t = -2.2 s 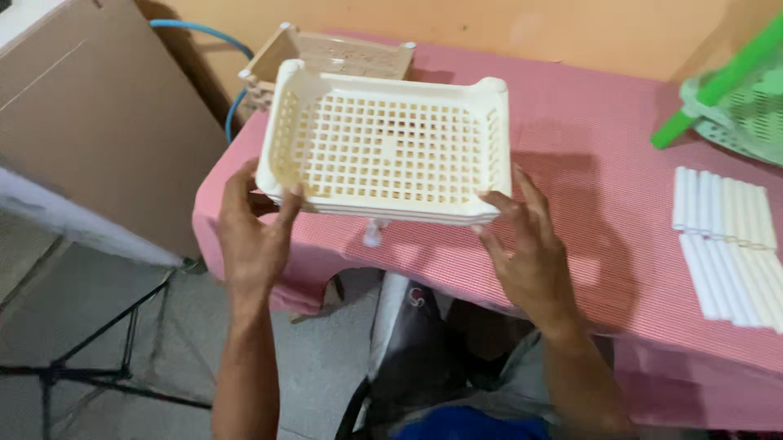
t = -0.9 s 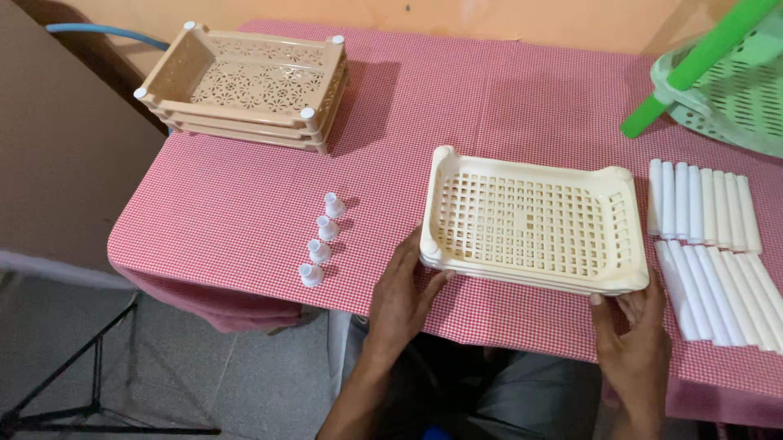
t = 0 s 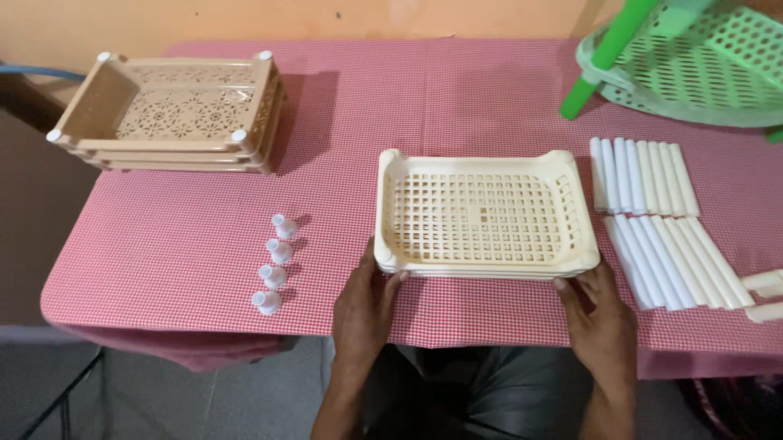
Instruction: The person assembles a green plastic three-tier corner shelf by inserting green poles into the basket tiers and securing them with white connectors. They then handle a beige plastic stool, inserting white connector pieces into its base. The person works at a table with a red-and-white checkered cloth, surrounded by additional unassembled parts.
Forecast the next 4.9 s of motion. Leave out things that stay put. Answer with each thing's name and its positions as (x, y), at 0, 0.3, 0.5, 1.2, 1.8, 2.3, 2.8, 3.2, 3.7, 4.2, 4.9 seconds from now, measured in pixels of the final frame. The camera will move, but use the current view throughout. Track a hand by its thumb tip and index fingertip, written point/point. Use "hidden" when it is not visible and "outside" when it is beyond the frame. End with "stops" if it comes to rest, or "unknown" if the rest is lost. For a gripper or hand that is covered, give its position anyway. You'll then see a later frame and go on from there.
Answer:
stack of cream lattice trays: (485, 215) (482, 214) (489, 211) (487, 212) (485, 214) (489, 233) (493, 243) (477, 248) (467, 228) stops
left hand: (404, 273)/(373, 234) (402, 279)/(374, 234) (402, 275)/(377, 231) (399, 273)/(376, 232) (400, 278)/(369, 230) (393, 280)/(351, 233) (397, 278)/(336, 227) (399, 238)/(354, 192) (396, 224)/(369, 195) (413, 296)/(360, 234) (413, 297)/(362, 239)
right hand: (557, 279)/(581, 247) (569, 280)/(580, 248) (577, 279)/(587, 249) (568, 276)/(585, 251) (564, 274)/(579, 252) (609, 279)/(641, 240) (596, 284)/(662, 233) (566, 254)/(596, 204) (556, 233)/(566, 199) (530, 292)/(573, 236) (525, 295)/(566, 241)

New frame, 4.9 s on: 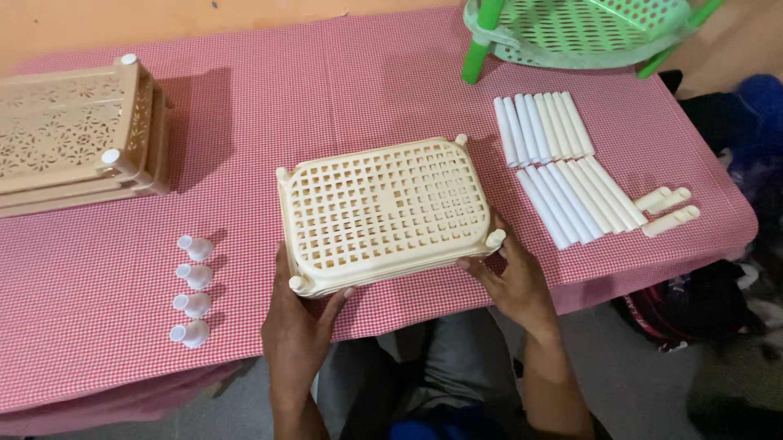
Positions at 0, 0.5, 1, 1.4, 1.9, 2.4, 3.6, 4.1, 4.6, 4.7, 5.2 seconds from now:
stack of cream lattice trays: (388, 215) (391, 211) (393, 207) (390, 208) (377, 192) (331, 75) (336, 44) (341, 51) stops
single cream lattice tray: hidden hidden hidden hidden hidden hidden hidden (337, 35) (344, 24) (344, 20) (335, 7)
left hand: (350, 291)/(282, 245) (350, 289)/(285, 242) (354, 287)/(284, 238) (349, 284)/(285, 240) (332, 263)/(282, 218) (291, 124)/(255, 92) (288, 74)/(250, 52) (236, 7)/(253, 46) outside/(264, 23) outside/(262, 22) outside/(246, 23)
right hand: (458, 263)/(484, 203) (461, 261)/(485, 204) (462, 255)/(484, 199) (467, 250)/(483, 199) (450, 232)/(455, 180) (400, 103)/(403, 71) (402, 68)/(412, 49) (401, 6)/(405, 9) outside outside outside/(409, 0)

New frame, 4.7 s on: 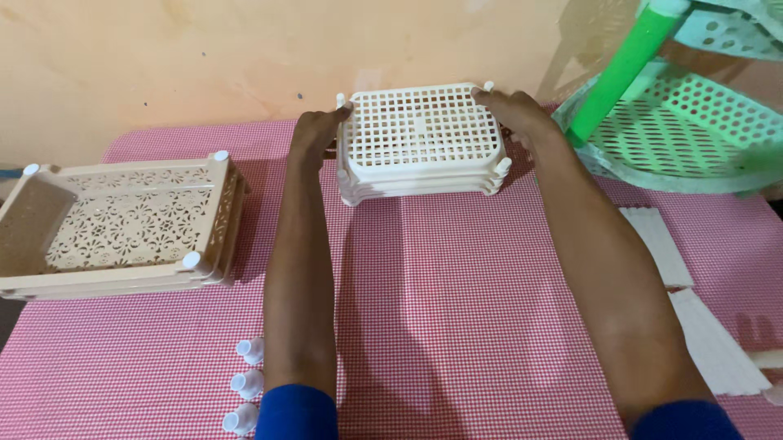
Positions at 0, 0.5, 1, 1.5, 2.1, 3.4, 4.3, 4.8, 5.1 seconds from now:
single cream lattice tray: (421, 130) (416, 122) (456, 264) (468, 410) (463, 387) (456, 379) (464, 374) stops
left hand: (348, 106)/(343, 125) (331, 92)/(330, 129) (336, 243)/(328, 249) outside/(367, 407) outside/(358, 400) outside/(352, 385) outside outside outside
right hand: (476, 91)/(479, 108) (481, 83)/(489, 118) (559, 299)/(558, 228) (548, 425)/(563, 363) outside/(572, 401) outside/(573, 400) outside outside outside

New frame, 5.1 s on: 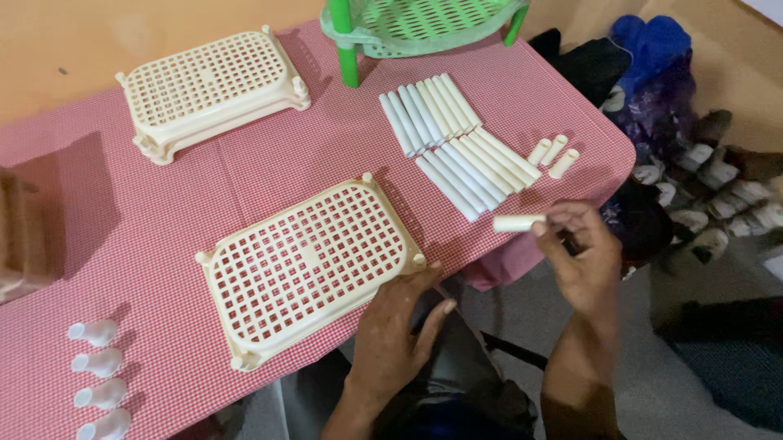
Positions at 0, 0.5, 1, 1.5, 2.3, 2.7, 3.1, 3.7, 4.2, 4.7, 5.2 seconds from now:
short cream tube: (519, 224) (333, 293) (324, 287) (334, 293) (328, 286) (329, 288) (331, 289) (341, 301) (340, 299) (343, 285) (400, 256)
left hand: (453, 307)/(436, 268) (295, 337)/(276, 315) (282, 327)/(271, 305) (315, 327)/(297, 305) (317, 322)/(300, 290) (319, 323)/(300, 292) (322, 323)/(303, 295) (327, 327)/(310, 302) (327, 329)/(323, 296) (342, 327)/(341, 303) (391, 287)/(377, 250)
right hand: (536, 226)/(545, 212) (347, 299)/(346, 277) (335, 301)/(327, 274) (331, 308)/(321, 285) (331, 318)/(318, 267) (333, 318)/(320, 268) (337, 316)/(323, 270) (361, 304)/(353, 283) (352, 309)/(340, 287) (365, 296)/(352, 275) (403, 275)/(396, 240)

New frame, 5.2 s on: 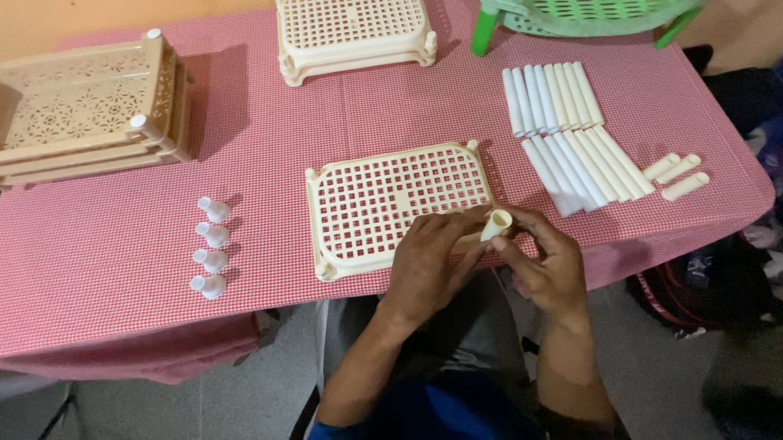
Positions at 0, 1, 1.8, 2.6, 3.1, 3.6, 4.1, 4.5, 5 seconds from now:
short cream tube: (685, 186) (685, 186) (685, 186) (685, 186) (685, 186) (685, 186) (703, 182) (715, 188) (661, 225)
left hand: (484, 249)/(484, 208) (501, 226)/(505, 204) (507, 232)/(504, 208) (510, 230)/(504, 207) (589, 231)/(600, 205) (720, 193)/(733, 160) (720, 183)/(729, 157) (735, 187)/(749, 165) (686, 242)/(707, 203)
right hand: (495, 242)/(498, 207) (507, 237)/(507, 210) (510, 242)/(509, 216) (509, 241)/(509, 214) (591, 248)/(597, 207) (746, 198)/(778, 179) (717, 184)/(750, 162) (723, 189)/(762, 167) (673, 229)/(709, 201)

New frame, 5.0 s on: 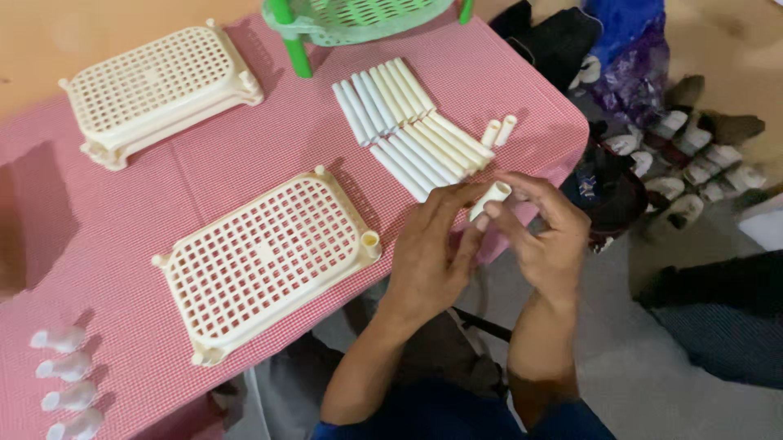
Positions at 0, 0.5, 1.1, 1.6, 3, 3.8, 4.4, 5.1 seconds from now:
short cream tube: (491, 200) (303, 273) (284, 276) (277, 288) (285, 277) (292, 271) (298, 278) (285, 287)
left hand: (482, 224)/(483, 185) (269, 315)/(249, 295) (249, 310)/(233, 284) (249, 312)/(226, 291) (239, 310)/(226, 293) (246, 324)/(250, 307) (263, 319)/(245, 293) (232, 315)/(224, 289)
right hand: (487, 207)/(502, 174) (302, 289)/(294, 264) (280, 285)/(271, 267) (271, 302)/(259, 270) (279, 292)/(270, 268) (278, 282)/(269, 262) (273, 304)/(264, 277) (284, 323)/(264, 300)

